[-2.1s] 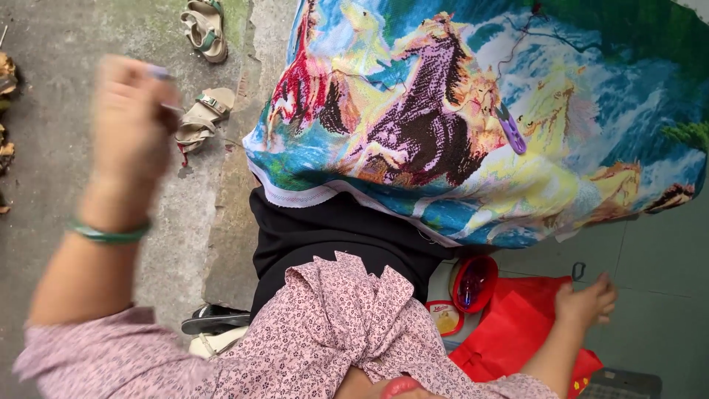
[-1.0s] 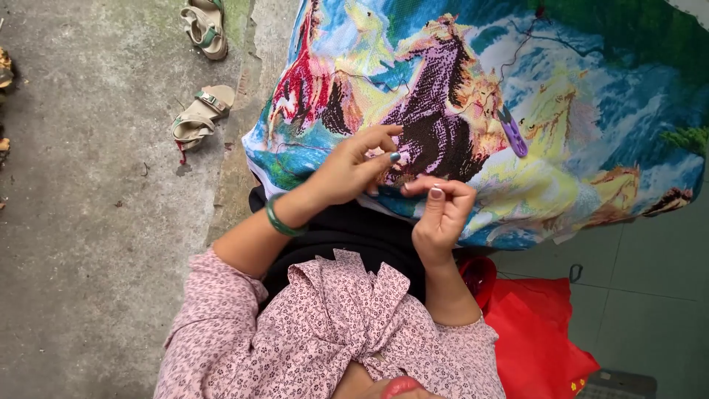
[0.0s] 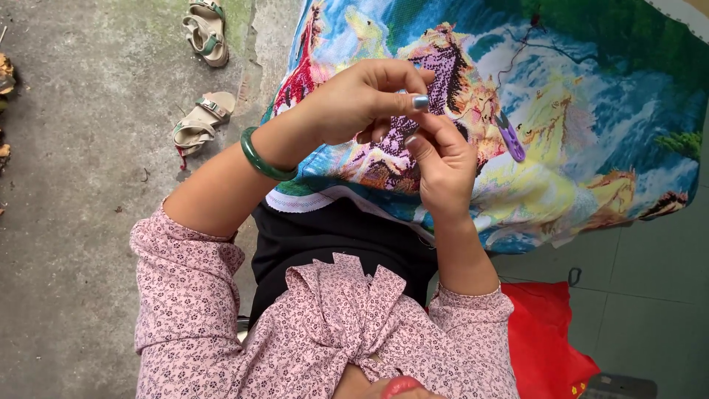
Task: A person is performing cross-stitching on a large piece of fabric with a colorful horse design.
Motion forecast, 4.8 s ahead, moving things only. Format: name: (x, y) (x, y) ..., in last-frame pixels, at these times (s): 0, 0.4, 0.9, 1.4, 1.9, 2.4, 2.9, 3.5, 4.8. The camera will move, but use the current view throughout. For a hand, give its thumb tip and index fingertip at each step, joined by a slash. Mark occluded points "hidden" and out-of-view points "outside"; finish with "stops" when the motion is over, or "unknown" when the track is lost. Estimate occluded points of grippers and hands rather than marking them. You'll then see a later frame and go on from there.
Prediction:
needle with dark thread: (424, 112) (425, 118) (406, 139) (387, 153) (397, 162) (387, 159) (391, 169) (375, 162) (375, 161)
left hand: (418, 104)/(414, 108) (420, 114)/(414, 118) (373, 183)/(376, 186) (381, 155)/(384, 124) (394, 161)/(397, 155) (384, 150)/(388, 152) (389, 160)/(394, 162) (374, 148)/(373, 155) (375, 150)/(375, 155)
right hand: (409, 139)/(409, 112) (414, 128)/(408, 122) (422, 134)/(412, 130) (394, 157)/(387, 147) (402, 164)/(404, 156) (381, 170)/(394, 163) (384, 180)/(387, 176) (378, 168)/(380, 168) (375, 165)/(378, 167)

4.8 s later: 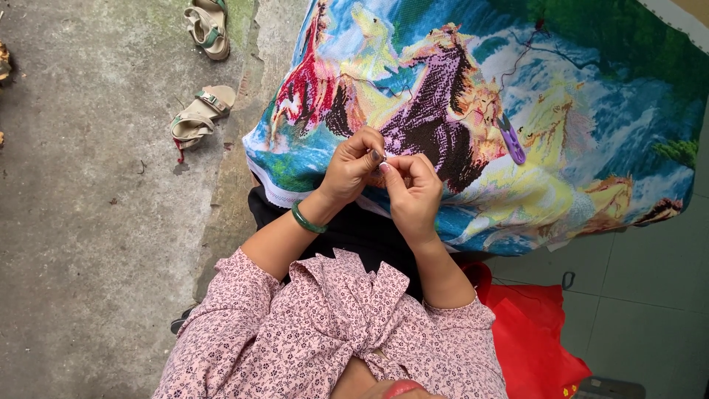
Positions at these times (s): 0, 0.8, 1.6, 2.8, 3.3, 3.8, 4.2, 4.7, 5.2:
right hand: (382, 166)/(385, 168) (385, 163)/(384, 166) (383, 164)/(384, 166) (386, 162)/(390, 162) (392, 156)/(396, 158) (385, 160)/(385, 161) (385, 158)/(386, 157) (382, 163)/(384, 162) (379, 168)/(381, 169)

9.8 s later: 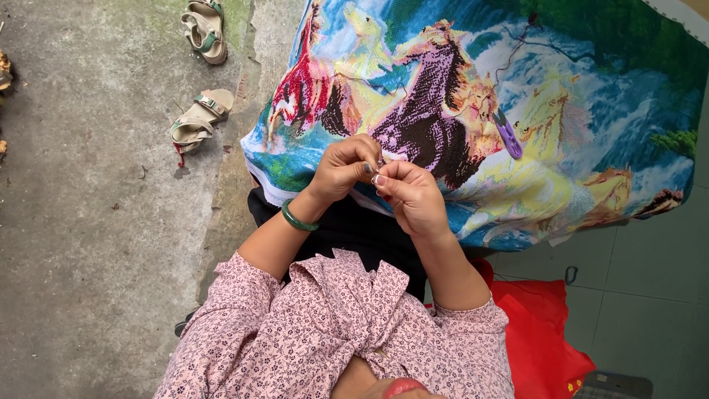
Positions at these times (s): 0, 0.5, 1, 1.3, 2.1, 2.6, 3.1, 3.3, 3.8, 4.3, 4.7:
needle with dark thread: (374, 173) (375, 172) (377, 171) (382, 168) (386, 161) (382, 162) (381, 162) (378, 168) stops
left hand: (375, 166)/(374, 171) (376, 165)/(376, 169) (378, 165)/(378, 169) (382, 164)/(384, 165) (374, 154)/(389, 155) (375, 157)/(384, 118) (365, 165)/(370, 153) (371, 172)/(375, 160) (370, 172)/(375, 164) stops
right hand: (376, 179)/(380, 178) (376, 177)/(379, 176) (376, 175)/(381, 175) (383, 171)/(386, 172) (388, 164)/(392, 165) (386, 164)/(388, 163) (386, 163)/(389, 159) (382, 168)/(384, 164) (380, 170)/(381, 163) (379, 170)/(379, 165) (377, 170)/(375, 165)

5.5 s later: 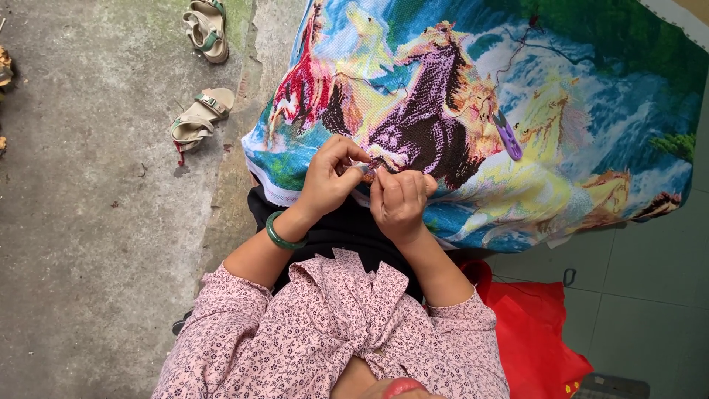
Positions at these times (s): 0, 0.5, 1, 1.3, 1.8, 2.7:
needle with dark thread: (372, 168) (373, 167) (370, 169) (372, 170) (371, 169) (262, 158)
left hand: (362, 170)/(369, 160) (367, 168)/(370, 165) (364, 170)/(366, 168) (364, 170)/(368, 169) (345, 172)/(345, 170) (94, 148)/(84, 131)
right hand: (379, 170)/(378, 169) (377, 169)/(378, 167) (374, 172)/(373, 167) (378, 170)/(376, 170) (392, 165)/(393, 166) (420, 166)/(422, 166)

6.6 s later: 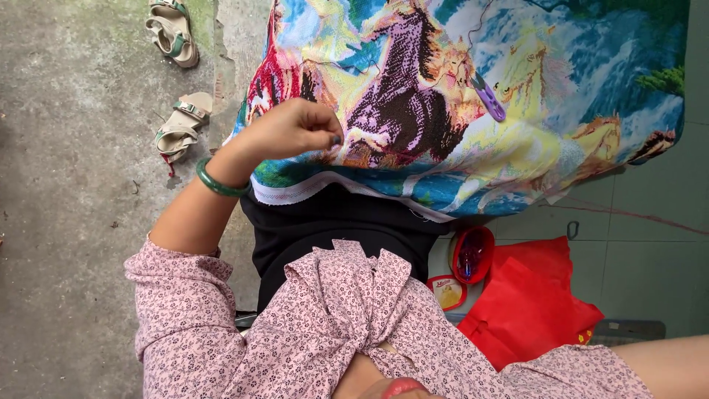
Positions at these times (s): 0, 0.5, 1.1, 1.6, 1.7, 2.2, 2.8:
horse-design cross-stitch fabric: (458, 91) (458, 91) (454, 90) (431, 86) (430, 86) (430, 95) (454, 68)
left hand: (332, 144)/(338, 150) (334, 226)/(339, 215) (375, 190)/(373, 173) (345, 175)/(343, 170) (352, 160)/(354, 159) (340, 147)/(345, 152) (364, 166)/(372, 171)

